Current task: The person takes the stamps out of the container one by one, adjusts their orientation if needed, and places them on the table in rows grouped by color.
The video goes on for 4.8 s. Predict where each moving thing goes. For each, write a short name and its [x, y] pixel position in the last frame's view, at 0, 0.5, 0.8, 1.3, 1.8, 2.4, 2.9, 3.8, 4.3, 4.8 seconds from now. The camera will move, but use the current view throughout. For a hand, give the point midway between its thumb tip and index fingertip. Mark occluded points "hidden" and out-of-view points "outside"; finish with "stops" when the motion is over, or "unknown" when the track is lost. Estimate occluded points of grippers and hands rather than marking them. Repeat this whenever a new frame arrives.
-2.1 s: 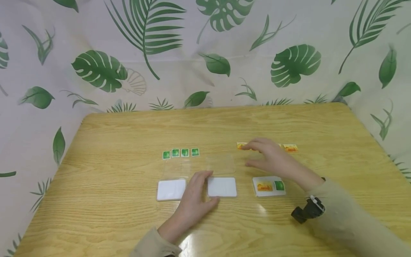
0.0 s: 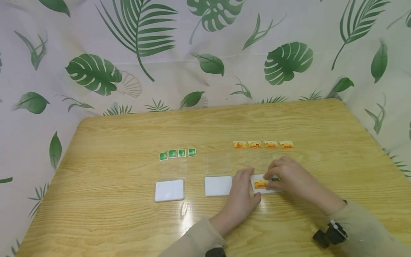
yellow-orange stamp: [261, 184] [262, 185] [262, 184] [264, 178] [282, 157] [302, 143] stops
right hand: [267, 180] [266, 179] [267, 179] [270, 174] [285, 153] [302, 140] [302, 140] [288, 149] [277, 173] [277, 176]

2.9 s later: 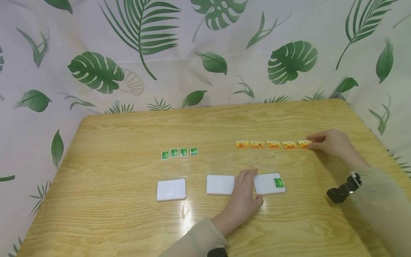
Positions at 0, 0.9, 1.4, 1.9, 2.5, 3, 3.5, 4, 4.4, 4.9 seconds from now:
green stamp: [279, 183] [279, 183] [279, 183] [279, 182] [279, 182] [274, 168] [249, 145] [227, 136] [209, 137] [203, 147]
right hand: [305, 140] [291, 149] [279, 174] [279, 177] [279, 178] [275, 165] [253, 144] [232, 136] [216, 137] [210, 146]

